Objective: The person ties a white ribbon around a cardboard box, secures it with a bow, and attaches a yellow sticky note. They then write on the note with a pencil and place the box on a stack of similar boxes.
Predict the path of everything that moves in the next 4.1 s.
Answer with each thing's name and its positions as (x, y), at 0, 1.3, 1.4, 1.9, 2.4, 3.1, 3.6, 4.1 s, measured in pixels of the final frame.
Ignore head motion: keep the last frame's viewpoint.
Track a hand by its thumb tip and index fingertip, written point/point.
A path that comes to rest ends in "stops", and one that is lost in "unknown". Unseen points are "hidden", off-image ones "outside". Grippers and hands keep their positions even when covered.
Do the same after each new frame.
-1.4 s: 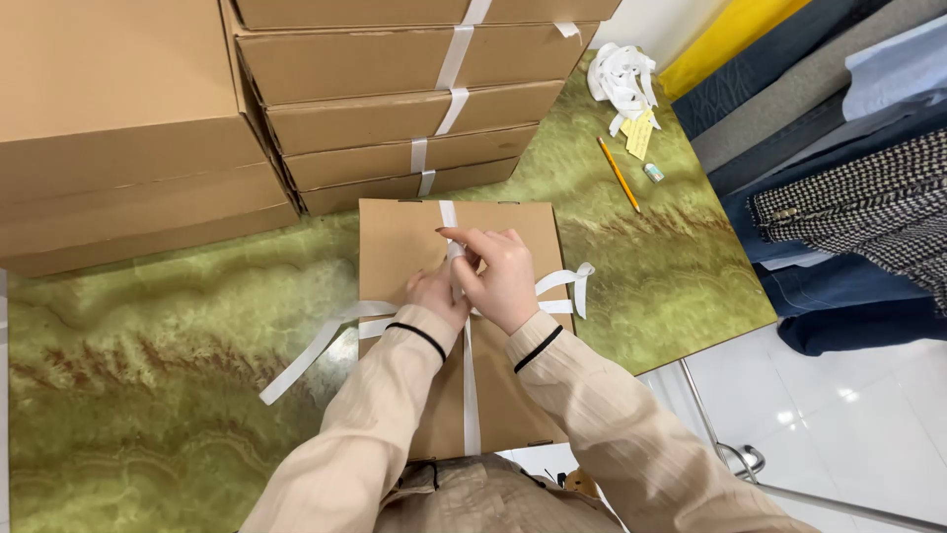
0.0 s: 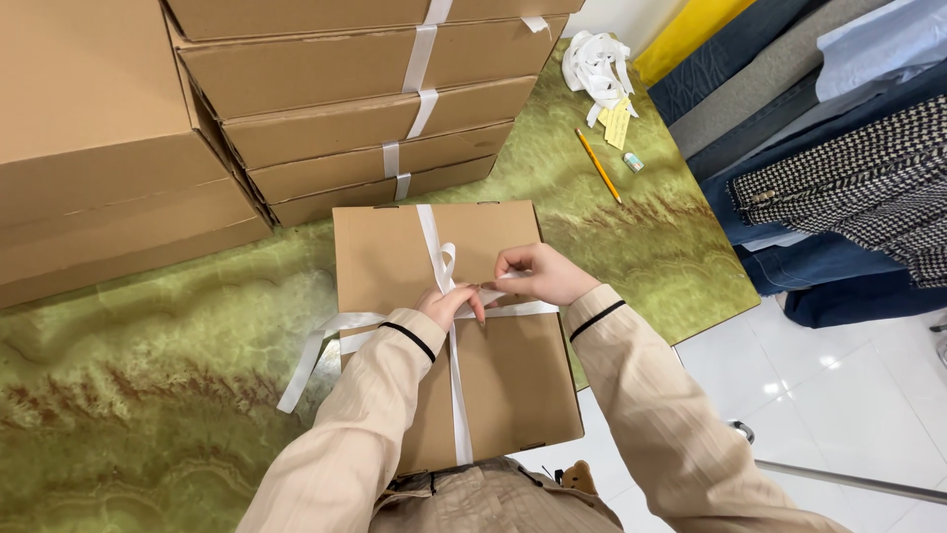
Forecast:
left hand: (474, 288)/(487, 320) (430, 263)/(461, 284) (413, 260)/(438, 297) (400, 264)/(413, 321) (443, 278)/(483, 300) (450, 288)/(446, 288) (440, 299)/(437, 296) (439, 291)/(429, 298)
right hand: (497, 286)/(499, 287) (451, 280)/(455, 299) (456, 280)/(458, 296) (474, 277)/(475, 300) (458, 290)/(460, 313) (438, 316)/(440, 311) (454, 310)/(461, 277) (454, 301)/(462, 304)

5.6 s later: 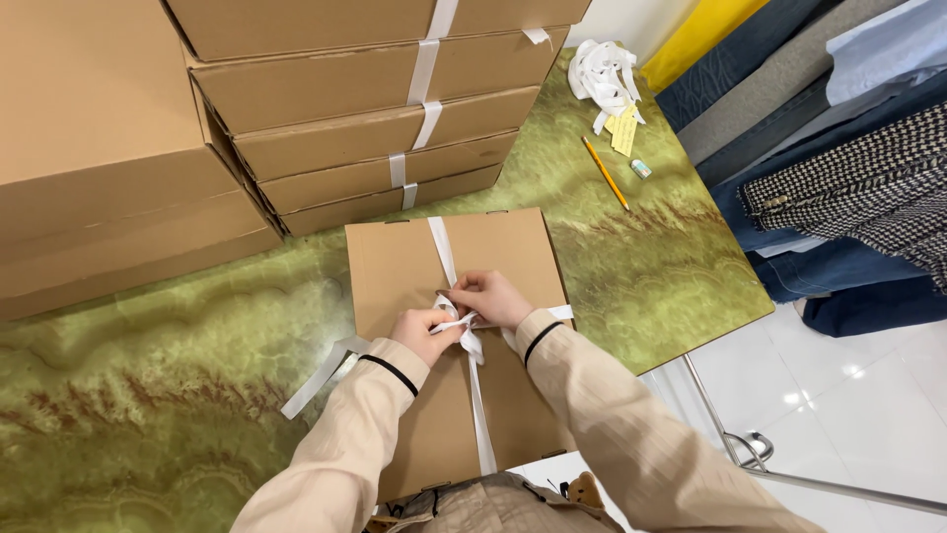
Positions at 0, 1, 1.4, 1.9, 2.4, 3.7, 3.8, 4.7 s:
left hand: (460, 329)/(458, 335) (459, 316)/(458, 321) (432, 317)/(439, 329) (414, 342)/(411, 364) (412, 344)/(417, 366) (426, 354)/(419, 352) (425, 352)/(418, 348) (413, 337)/(405, 334)
right hand: (449, 297)/(451, 300) (471, 341)/(476, 329) (511, 324)/(513, 336) (549, 299)/(554, 314) (545, 289)/(550, 302) (549, 268)/(545, 266) (551, 273)/(545, 263) (549, 286)/(551, 286)

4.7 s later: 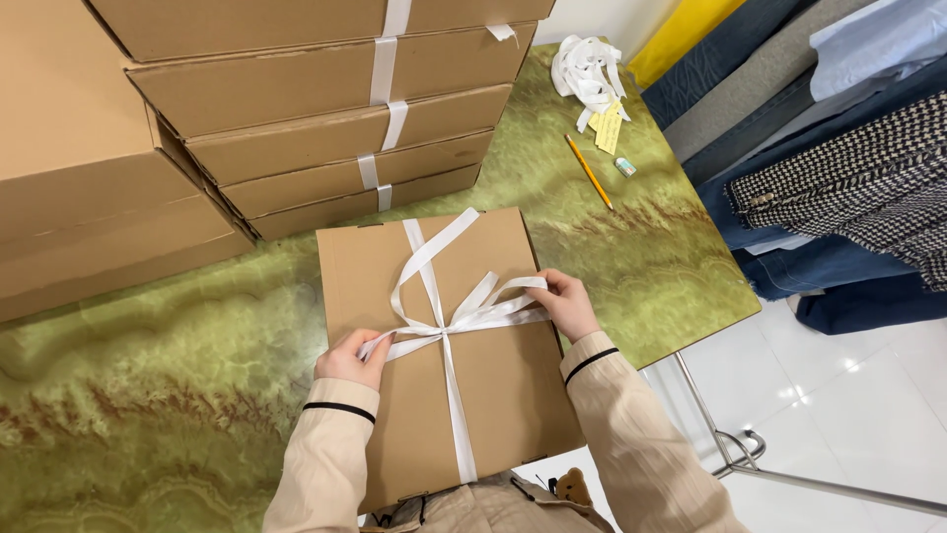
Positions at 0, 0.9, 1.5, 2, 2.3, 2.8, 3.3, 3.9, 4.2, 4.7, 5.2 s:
left hand: (387, 344)/(380, 341) (443, 365)/(439, 315) (464, 355)/(447, 318) (463, 357)/(449, 320) (463, 357)/(449, 320) (463, 358)/(448, 320) (455, 358)/(437, 315) (422, 356)/(393, 326) stops
right hand: (528, 290)/(529, 290) (521, 312)/(523, 309) (477, 303)/(489, 297) (478, 292)/(482, 287) (488, 284)/(489, 282) (490, 273)/(492, 268) (483, 334)/(500, 314) (482, 340)/(487, 334) (482, 344)/(486, 340) (490, 348)/(498, 362) (493, 347)/(497, 356)

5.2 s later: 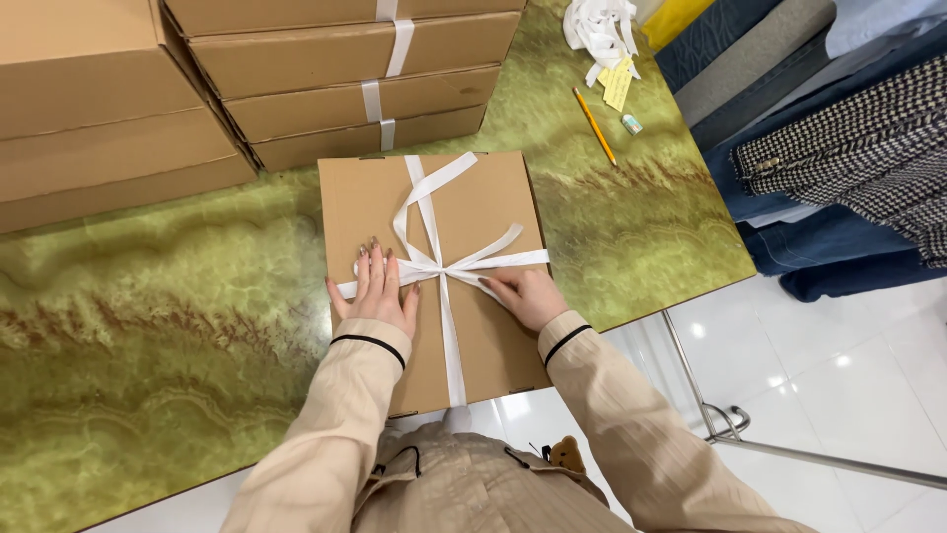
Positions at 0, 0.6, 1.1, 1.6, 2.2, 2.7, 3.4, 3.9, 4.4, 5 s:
flat brown cardboard box: (440, 275) (444, 276) (471, 267) (461, 267) (440, 252) (437, 231) (433, 223) (430, 228) (435, 217) (435, 217)
white ribbon: (442, 271) (438, 213) stops
left hand: (415, 288)/(391, 257) (362, 289)/(325, 292) (411, 187)/(381, 194) (326, 277)/(274, 286) (354, 254)/(301, 251) (352, 227)/(298, 207) (355, 212)/(301, 195) (497, 173)/(463, 142) (551, 165)/(530, 122) (552, 157)/(533, 117)
right hand: (488, 282)/(491, 292) (520, 265)/(552, 254) (535, 306)/(564, 303) (580, 207)/(619, 181) (548, 232)/(565, 235) (539, 225)/(557, 232) (543, 214)/(558, 205) (547, 222)/(546, 218) (627, 136)/(627, 140) (611, 104)/(623, 111)

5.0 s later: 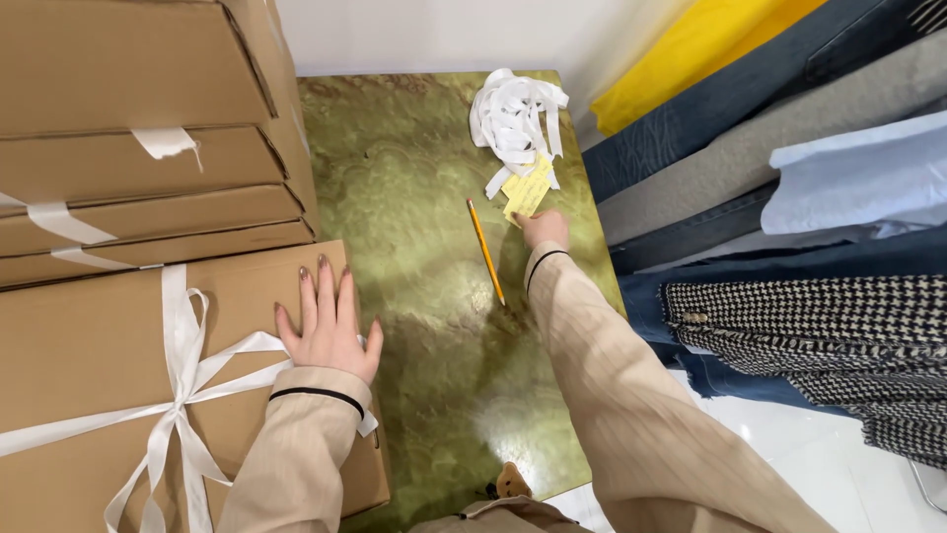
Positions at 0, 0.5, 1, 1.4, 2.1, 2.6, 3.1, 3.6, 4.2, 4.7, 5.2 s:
yellow sticky note: (530, 192) (529, 194) (531, 191) (534, 200) (360, 322) (320, 372) (305, 368) (277, 336) (296, 336) (299, 319) (300, 318)
left hand: (376, 322)/(347, 272) (376, 322)/(349, 270) (376, 322)/(349, 270) (375, 321)/(348, 272) (352, 355)/(344, 359) (311, 398)/(303, 414) (306, 394)/(300, 409) (247, 379)/(249, 379) (265, 362)/(264, 338) (276, 361)/(274, 330) (282, 358)/(275, 323)
right hand: (508, 215)/(526, 222) (512, 211)/(546, 209) (518, 212)/(535, 214) (524, 215)/(531, 221) (373, 347)/(373, 343) (350, 346)/(348, 345) (333, 352)/(332, 353) (321, 319)/(308, 320) (334, 315)/(302, 316) (336, 287)/(307, 287) (306, 333)/(363, 252)

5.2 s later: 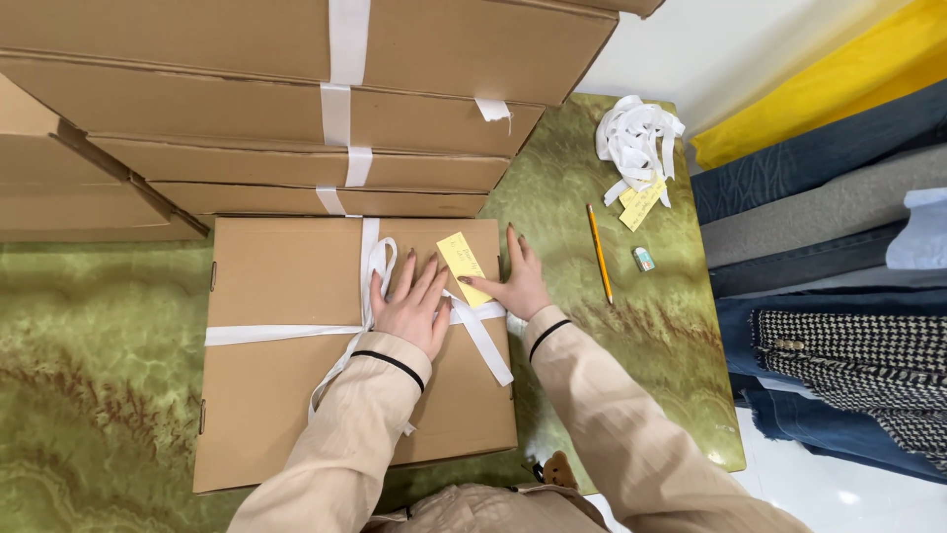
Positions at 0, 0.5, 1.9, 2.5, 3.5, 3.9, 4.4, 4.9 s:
yellow sticky note: (465, 269) (463, 268) (465, 259) (460, 261) (436, 274) stops
small white and teal eraser: (644, 259) (644, 259) (636, 253) (626, 253) (447, 259) stops
left hand: (447, 300)/(447, 269) (464, 301)/(457, 264) (471, 311)/(456, 268) (459, 315)/(453, 276) stops
right hand: (464, 284)/(511, 226) (484, 270)/(518, 209) (623, 266)/(646, 266) (620, 254)/(636, 260) (441, 264)/(453, 246) (441, 265)/(451, 241) (440, 264)/(447, 249) (446, 261)/(451, 251)

